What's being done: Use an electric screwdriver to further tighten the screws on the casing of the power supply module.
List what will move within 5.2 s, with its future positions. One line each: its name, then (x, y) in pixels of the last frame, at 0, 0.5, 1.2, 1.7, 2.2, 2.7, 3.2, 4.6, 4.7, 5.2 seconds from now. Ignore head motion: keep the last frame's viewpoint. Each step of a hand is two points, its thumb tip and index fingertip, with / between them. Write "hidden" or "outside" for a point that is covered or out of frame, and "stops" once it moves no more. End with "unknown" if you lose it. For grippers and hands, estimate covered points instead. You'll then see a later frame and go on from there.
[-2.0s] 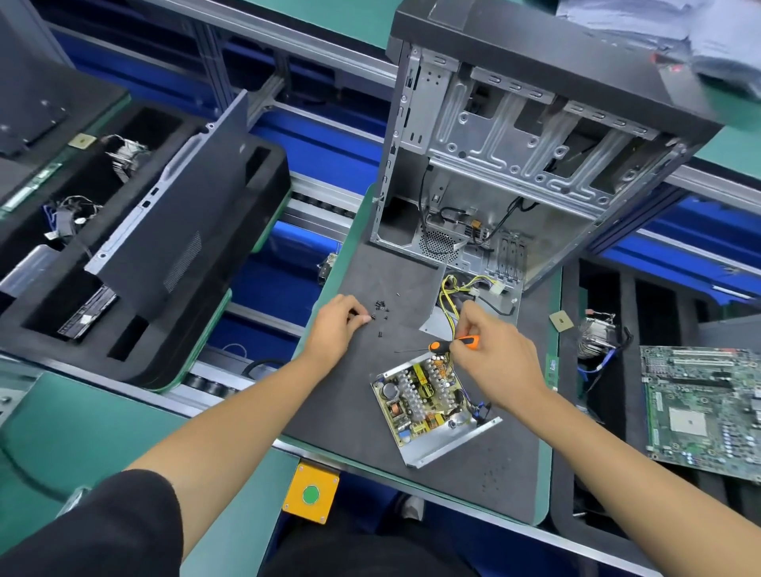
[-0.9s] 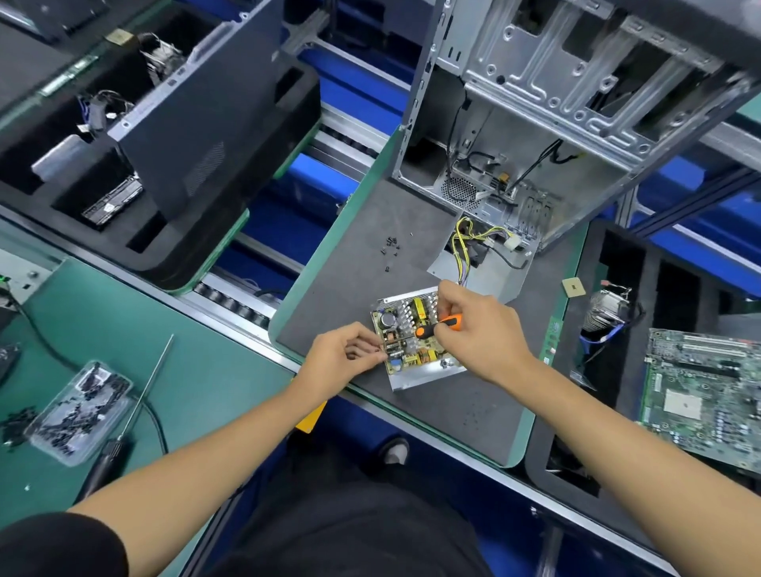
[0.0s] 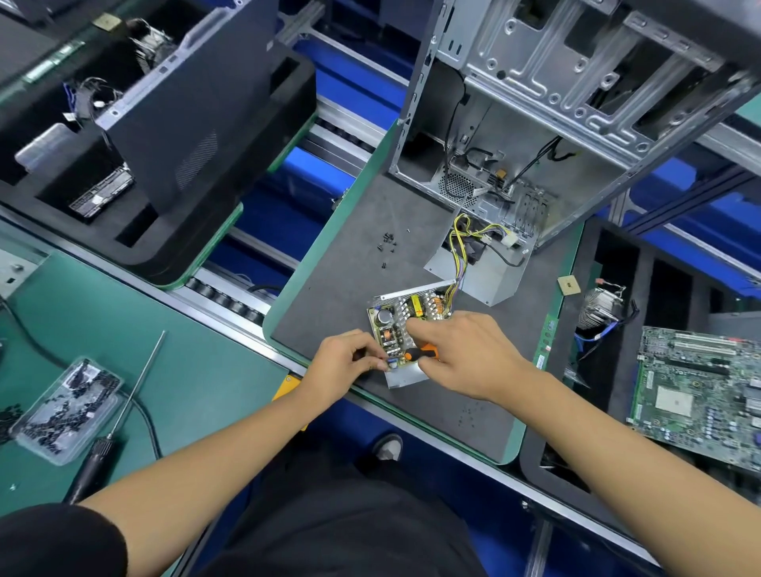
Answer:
orange and black screwdriver: (417, 353) (423, 350) (410, 359) (406, 360) (400, 361) (393, 354) hidden hidden hidden hidden
left hand: (385, 368)/(383, 362) (382, 376)/(379, 353) (389, 375)/(380, 362) (390, 372)/(380, 359) (382, 374)/(379, 355) (381, 369)/(383, 346) (387, 362)/(379, 355) (398, 359)/(406, 352) (396, 353)/(409, 351) (393, 348)/(401, 349)
right hand: (430, 356)/(431, 343) (433, 352)/(436, 339) (423, 358)/(424, 349) (412, 360)/(417, 350) (403, 361)/(395, 354) (402, 361)/(385, 331) (402, 362)/(383, 339) (401, 351)/(386, 330) (408, 348)/(385, 341) (403, 346)/(394, 340)

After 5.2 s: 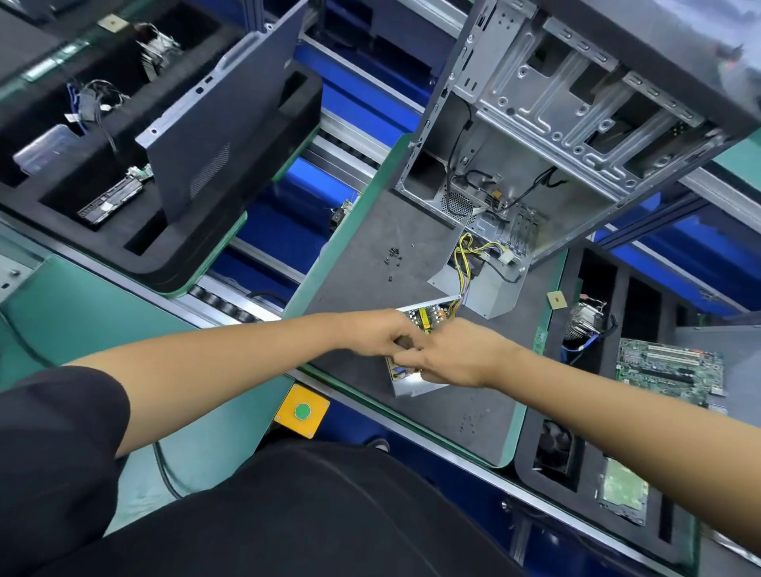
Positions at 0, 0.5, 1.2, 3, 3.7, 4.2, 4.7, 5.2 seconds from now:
left hand: (405, 360)/(413, 361) (408, 376)/(408, 352) (402, 365)/(408, 360) (391, 378)/(393, 365) (410, 371)/(405, 358) (407, 378)/(407, 361) (393, 295)/(401, 289) (382, 257)/(385, 254)

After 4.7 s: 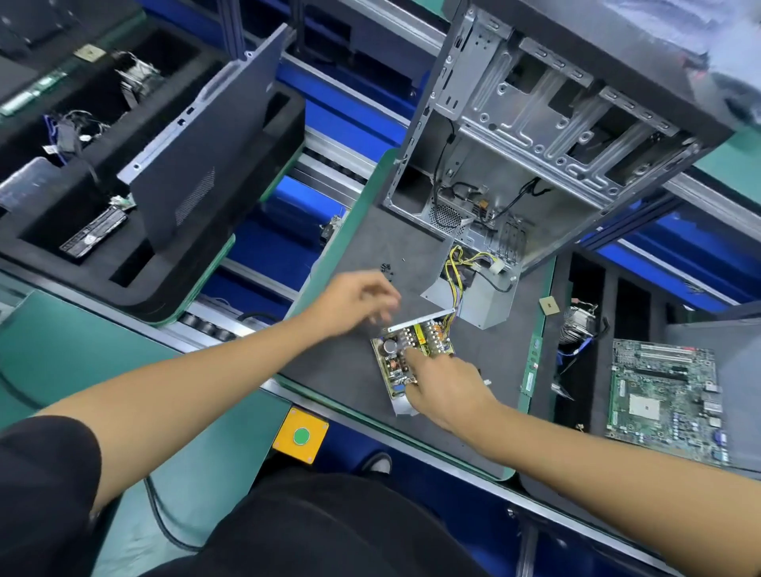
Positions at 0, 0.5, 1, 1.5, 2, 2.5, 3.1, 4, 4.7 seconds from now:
left hand: (387, 314)/(395, 307) (373, 274)/(377, 271) (369, 269)/(378, 273) (353, 281)/(355, 281) (361, 354)/(359, 353) (364, 368)/(364, 368) (358, 357)/(365, 358) (361, 348)/(370, 351) (365, 345)/(371, 344)
right hand: (413, 379)/(411, 360) (434, 383)/(405, 374) (413, 375)/(424, 369) (439, 400)/(431, 389) (446, 394)/(431, 385) (424, 359)/(430, 355) (420, 337)/(428, 336) (425, 330)/(433, 327) (422, 327)/(427, 321)

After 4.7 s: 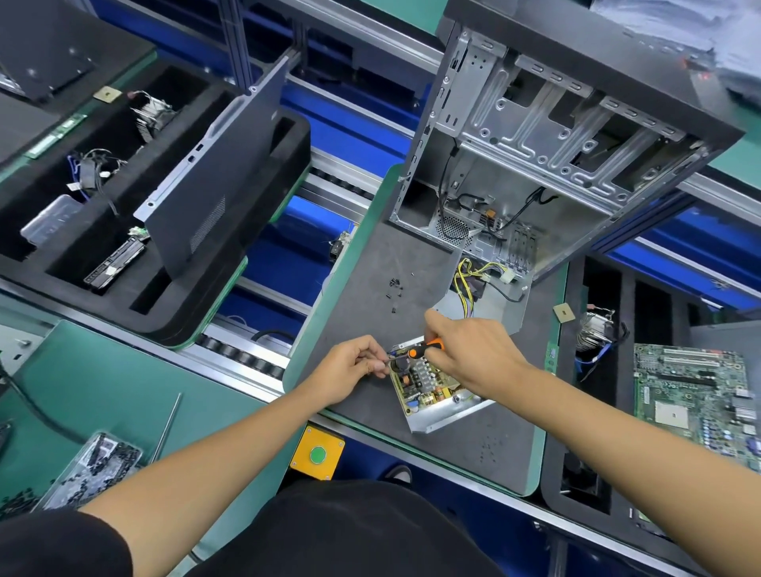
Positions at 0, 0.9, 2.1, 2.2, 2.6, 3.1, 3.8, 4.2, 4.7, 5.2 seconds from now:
orange and black screwdriver: (421, 350) (412, 349) hidden hidden hidden (398, 340) (403, 338) (407, 344) (421, 325) (437, 305)
left hand: (378, 362)/(383, 361) (383, 364)/(370, 351) (397, 351)/(395, 338) (394, 353)/(395, 341) (399, 355)/(394, 342) (401, 355)/(399, 342) (396, 354)/(407, 343) (388, 347)/(397, 350) (389, 348)/(391, 346) (375, 298)/(381, 292)
right hand: (433, 344)/(437, 338) (425, 346)/(434, 340) (391, 339)/(398, 328) (396, 346)/(398, 330) (392, 342)/(403, 326) (395, 340)/(400, 318) (394, 338)/(386, 320) (406, 344)/(392, 330) (393, 340)/(401, 323) (447, 305)/(448, 295)

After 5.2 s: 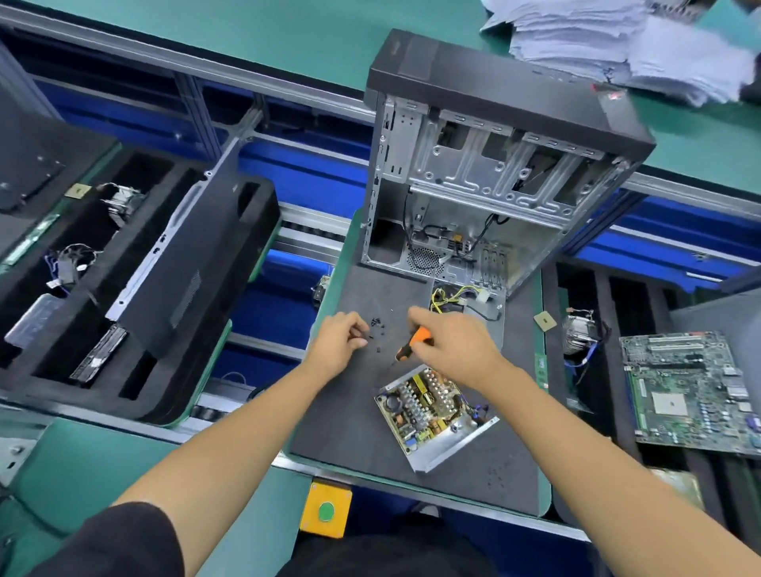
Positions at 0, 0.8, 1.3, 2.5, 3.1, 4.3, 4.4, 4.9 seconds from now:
orange and black screwdriver: (411, 345) (447, 377) (454, 382) (492, 355) (502, 339) (522, 354) (527, 354) (571, 368)
left hand: (358, 342)/(363, 335) (379, 325)/(370, 320) (379, 325)/(369, 317) (395, 338)/(398, 324) (423, 349)/(423, 346) (449, 375)/(454, 372) (451, 377)/(462, 369) (499, 432)/(495, 420)
right hand: (421, 343)/(420, 334) (463, 380)/(456, 377) (469, 390)/(463, 392) (506, 360)/(503, 359) (517, 340)/(511, 332) (534, 351)/(528, 341) (543, 352)/(534, 341) (586, 361)/(578, 351)

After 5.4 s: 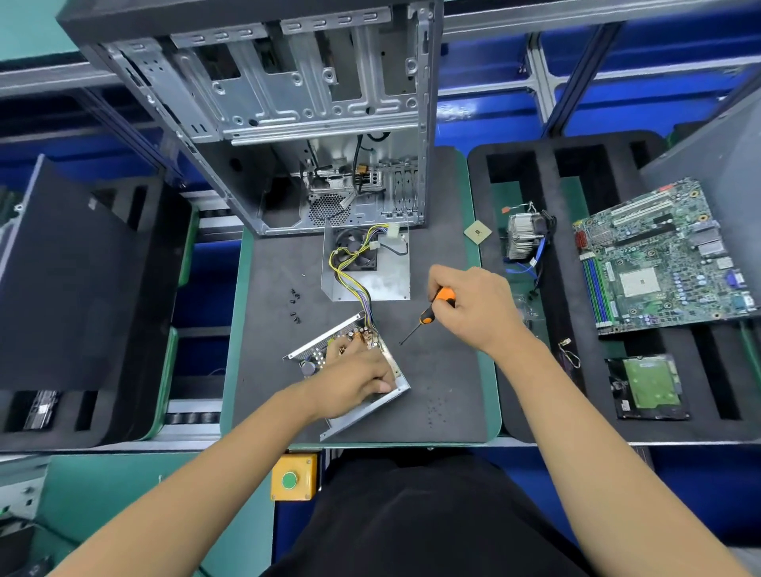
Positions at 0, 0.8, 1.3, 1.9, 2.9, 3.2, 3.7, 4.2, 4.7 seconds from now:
orange and black screwdriver: (432, 312) (412, 332) (407, 335) (403, 339) hidden hidden hidden hidden hidden
left hand: (388, 379)/(385, 386) (399, 356)/(395, 357) (397, 358)/(393, 360) (397, 362)/(391, 365) (392, 365)/(390, 364) (400, 368)/(397, 359) (372, 358)/(393, 360) (385, 366)/(398, 367) (390, 372)/(393, 367)
right hand: (444, 301)/(440, 299) (417, 334)/(417, 329) (412, 335)/(414, 333) (404, 340)/(407, 338) (384, 359)/(367, 344) (380, 357)/(395, 338) (394, 341)/(373, 349) (385, 356)/(374, 350) (388, 366)/(377, 357)

